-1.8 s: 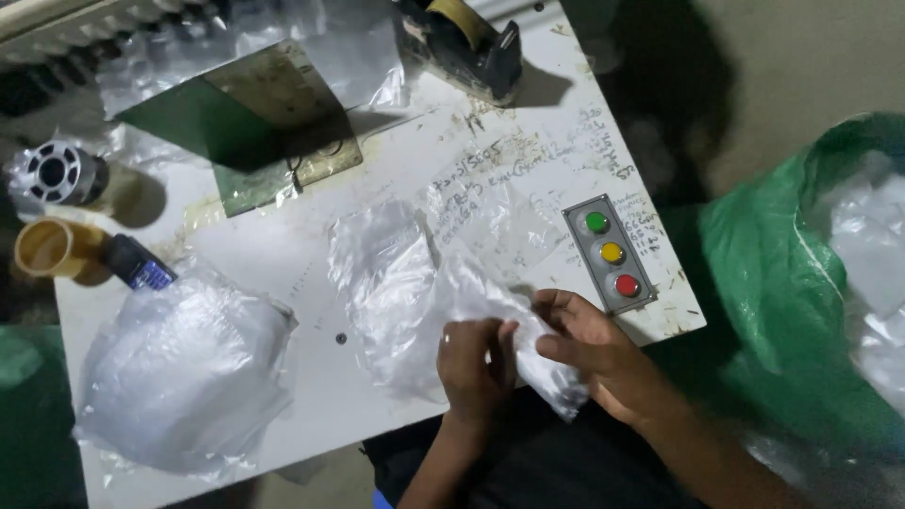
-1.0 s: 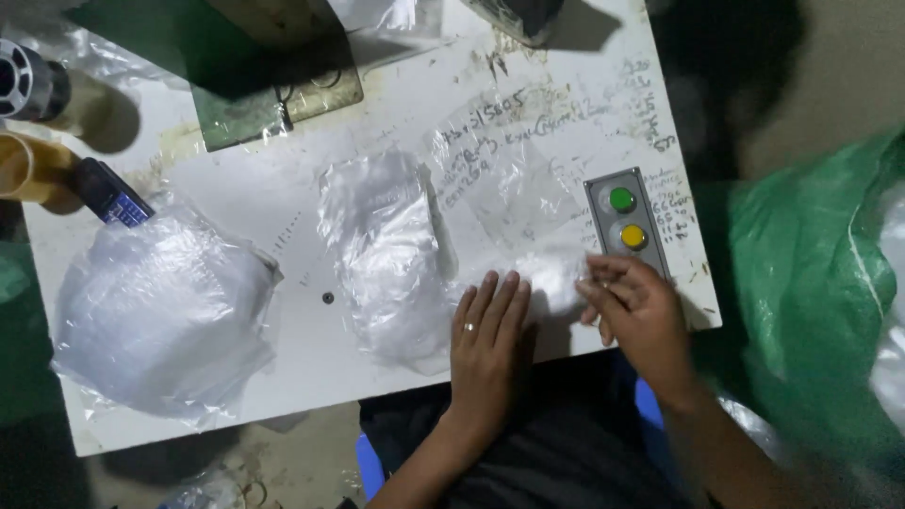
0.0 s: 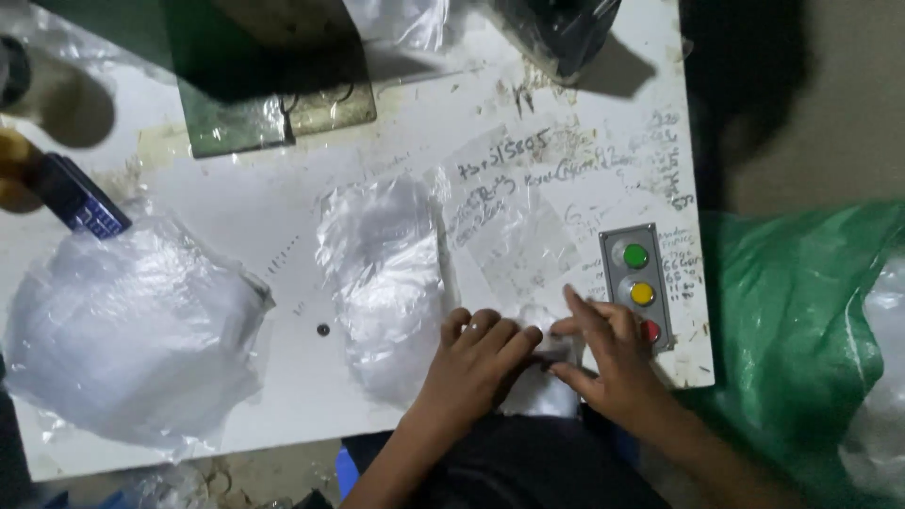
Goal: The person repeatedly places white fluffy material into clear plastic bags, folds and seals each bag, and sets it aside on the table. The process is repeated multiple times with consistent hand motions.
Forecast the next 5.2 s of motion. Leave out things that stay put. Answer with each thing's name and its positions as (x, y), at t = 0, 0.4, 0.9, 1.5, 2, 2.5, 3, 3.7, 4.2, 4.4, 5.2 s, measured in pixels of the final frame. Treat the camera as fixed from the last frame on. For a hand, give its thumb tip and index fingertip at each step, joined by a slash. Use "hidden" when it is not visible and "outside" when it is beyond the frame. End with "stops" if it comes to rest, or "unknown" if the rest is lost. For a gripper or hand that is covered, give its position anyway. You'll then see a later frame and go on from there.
folded white plastic bundle in clear bag: (543, 365) (521, 330) (522, 356) (522, 351) (497, 321) (515, 316) (515, 314) (560, 335) hidden hidden hidden
stack of white plastic bags: (385, 287) (385, 287) (385, 287) (385, 287) (385, 287) (385, 287) (385, 287) (385, 287) (385, 287) (404, 281) (497, 423)
left hand: (520, 342)/(526, 338) (496, 314)/(493, 298) (501, 325)/(496, 323) (491, 325)/(493, 324) (522, 358)/(515, 356) (548, 348)/(545, 350) (547, 345)/(545, 352) (565, 347)/(560, 345) (363, 271)/(315, 259) (389, 266)/(340, 264) (465, 412)/(423, 464)
right hand: (547, 372)/(568, 294) (531, 398)/(514, 361) (537, 345)/(528, 312) (527, 327)/(524, 303) outside (619, 50)/(612, 55) (633, 32)/(649, 60) (581, 327)/(586, 316) (690, 406)/(706, 391) (660, 330)/(677, 312) (506, 411)/(479, 407)

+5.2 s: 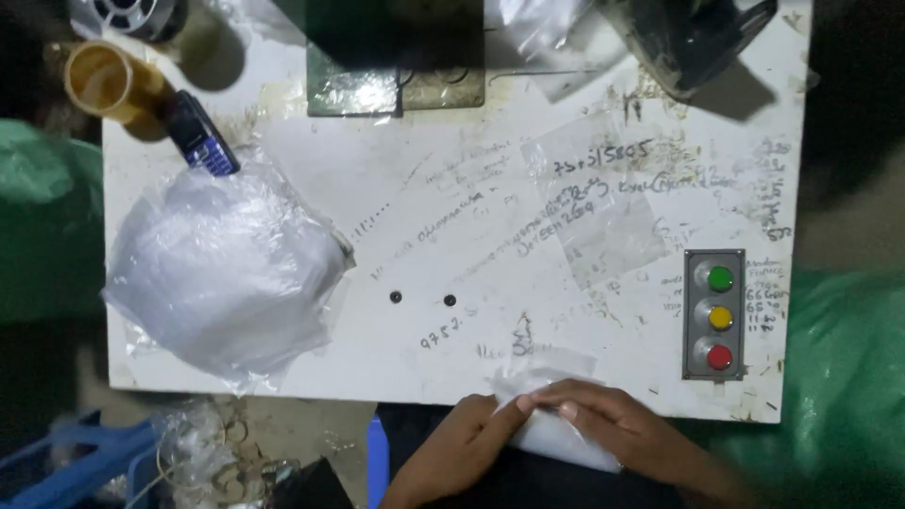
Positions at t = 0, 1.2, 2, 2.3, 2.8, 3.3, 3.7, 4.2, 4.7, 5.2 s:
stack of white plastic bags: (554, 417) (580, 343) (615, 321) (528, 321) (589, 335) (559, 323) (540, 323) (556, 329) (545, 290) (536, 323)
clear plastic bag: (594, 202) (594, 202) (508, 298) (445, 321) (370, 316) (546, 317) (502, 295) (562, 313) (563, 275) hidden
left hand: (533, 398)/(485, 439) (579, 325)/(586, 326) (456, 307)/(464, 306) (405, 360)/(410, 353) (347, 336)/(353, 341) (501, 302)/(502, 312) (538, 304)/(524, 310) (582, 327)/(570, 315) (544, 308)/(534, 266) (528, 300)/(527, 293)
right hand: (571, 406)/(539, 398) (610, 366)/(609, 300) (603, 330)/(610, 299) (512, 329)/(515, 316) (569, 349)/(579, 314) (550, 350)/(568, 302) (539, 334)/(534, 285) (558, 334)/(556, 302) (554, 293)/(580, 289) (544, 353)/(555, 292)

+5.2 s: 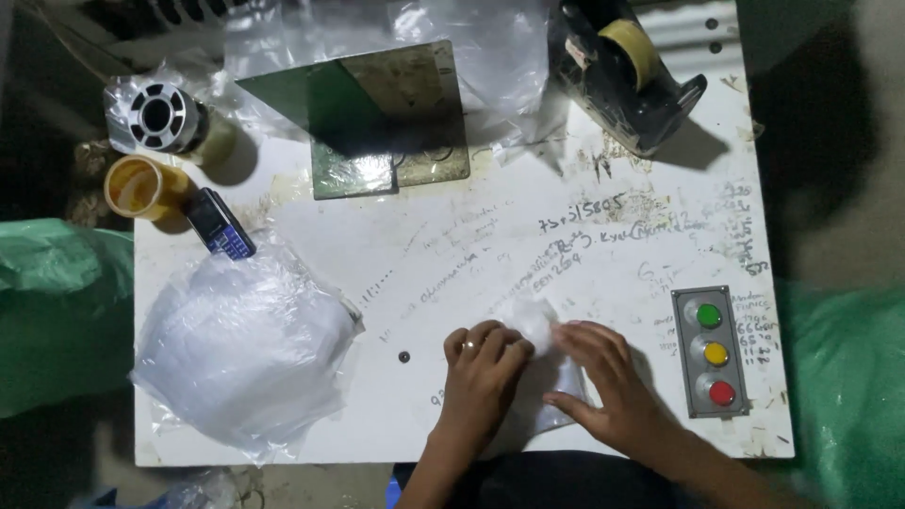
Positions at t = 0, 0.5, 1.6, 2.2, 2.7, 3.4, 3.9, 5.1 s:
stack of white plastic bags: (537, 370) (534, 383) (543, 413) (520, 396) (478, 337) (559, 330) (589, 345) hidden
left hand: (525, 350)/(523, 344) (502, 357)/(513, 348) (522, 365)/(516, 359) (505, 375)/(496, 376) (486, 364)/(481, 368) (563, 330)/(562, 323) (585, 343)/(562, 339) (318, 232)/(281, 206)
right hand: (548, 400)/(550, 340) (547, 417)/(535, 373) (549, 380)/(553, 367) (584, 311)/(573, 293) (694, 90)/(690, 118) (577, 310)/(579, 324) (604, 336)/(594, 296) (654, 227)/(689, 215)

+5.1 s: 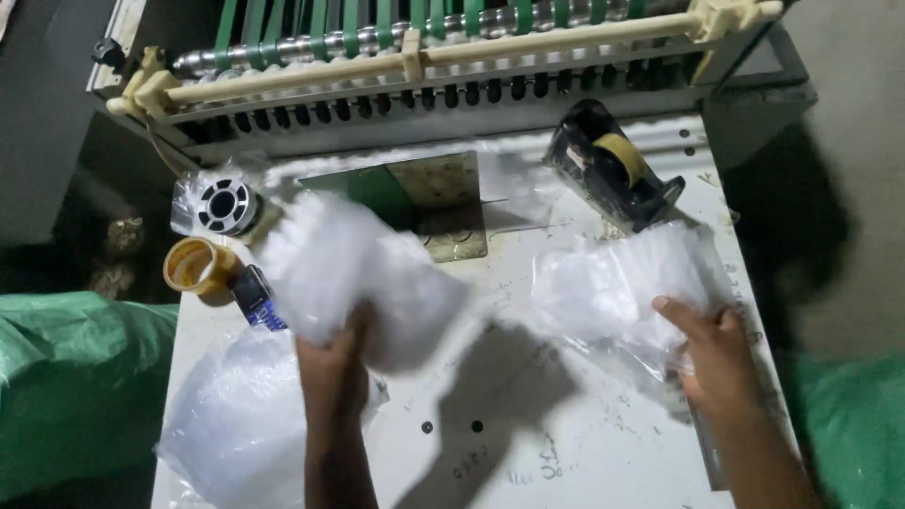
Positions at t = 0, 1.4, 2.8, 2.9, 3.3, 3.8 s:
stack of white plastic bags: (629, 290) outside (580, 465) (599, 436) (550, 478) (581, 463)
stack of white plastic bags: (361, 280) (480, 364) stops
left hand: (362, 305)/(327, 281) outside (542, 489)/(496, 456) (552, 496)/(505, 455) (534, 492)/(522, 448) (310, 479)/(317, 483)
right hand: (657, 302)/(686, 291) (707, 363)/(718, 344) (598, 474)/(595, 460) (599, 467)/(605, 439) (565, 499)/(547, 453) (575, 460)/(564, 416)

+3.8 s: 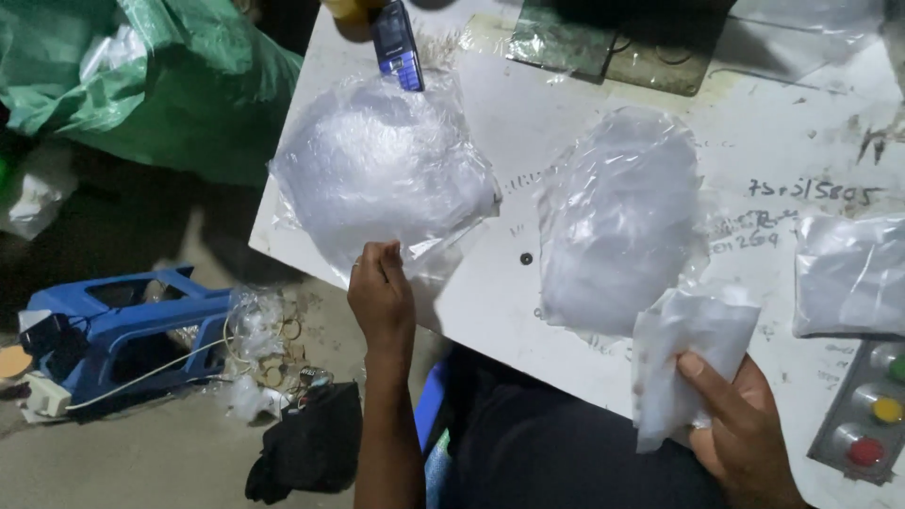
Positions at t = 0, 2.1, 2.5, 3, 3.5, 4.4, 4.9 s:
stack of white plastic bags: (689, 361) (714, 349) (741, 330) (750, 344) (724, 384) (670, 386) (714, 388)
left hand: (402, 245)/(403, 254) (794, 422)/(791, 402) (733, 376)/(762, 331) (722, 322)/(753, 294) (708, 356)/(718, 351) (660, 337)/(655, 339) (698, 375)/(696, 370)
right hand: (691, 354)/(690, 310) (754, 413)/(743, 398) (767, 373)/(800, 346) (762, 369)/(818, 334) (699, 414)/(784, 352) (698, 369)/(695, 344) (890, 269)/(897, 258)

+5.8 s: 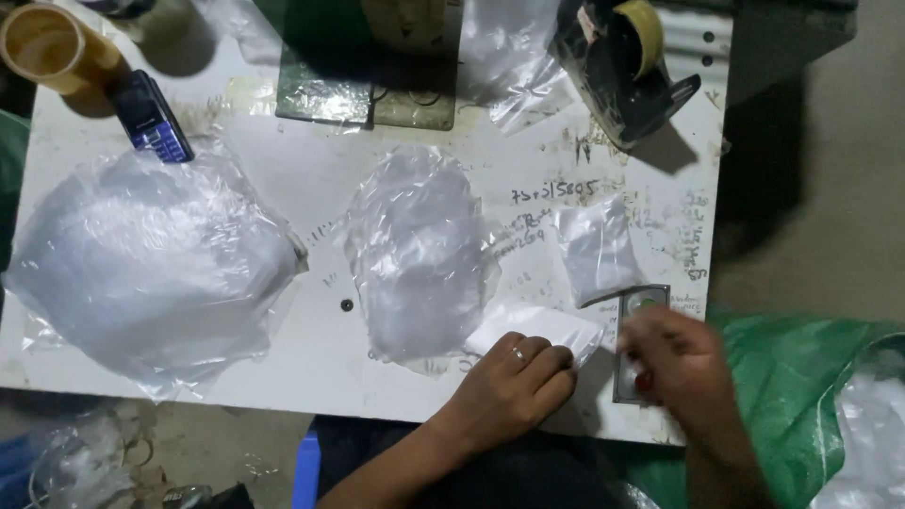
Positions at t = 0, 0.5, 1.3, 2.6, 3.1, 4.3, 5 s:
stack of white plastic bags: (544, 336) (587, 344) hidden hidden hidden hidden hidden
stack of white plastic bags: (420, 254) (420, 254) (429, 253) (511, 424) (479, 415) (474, 370) (524, 349)
left hand: (567, 362)/(564, 372) (542, 342)/(534, 332) (439, 264)/(430, 266) (464, 438)/(456, 434) (445, 424)/(415, 460) (443, 366)/(451, 330) (237, 328)/(223, 329)
right hand: (632, 317)/(628, 345) (599, 325)/(596, 314) unknown

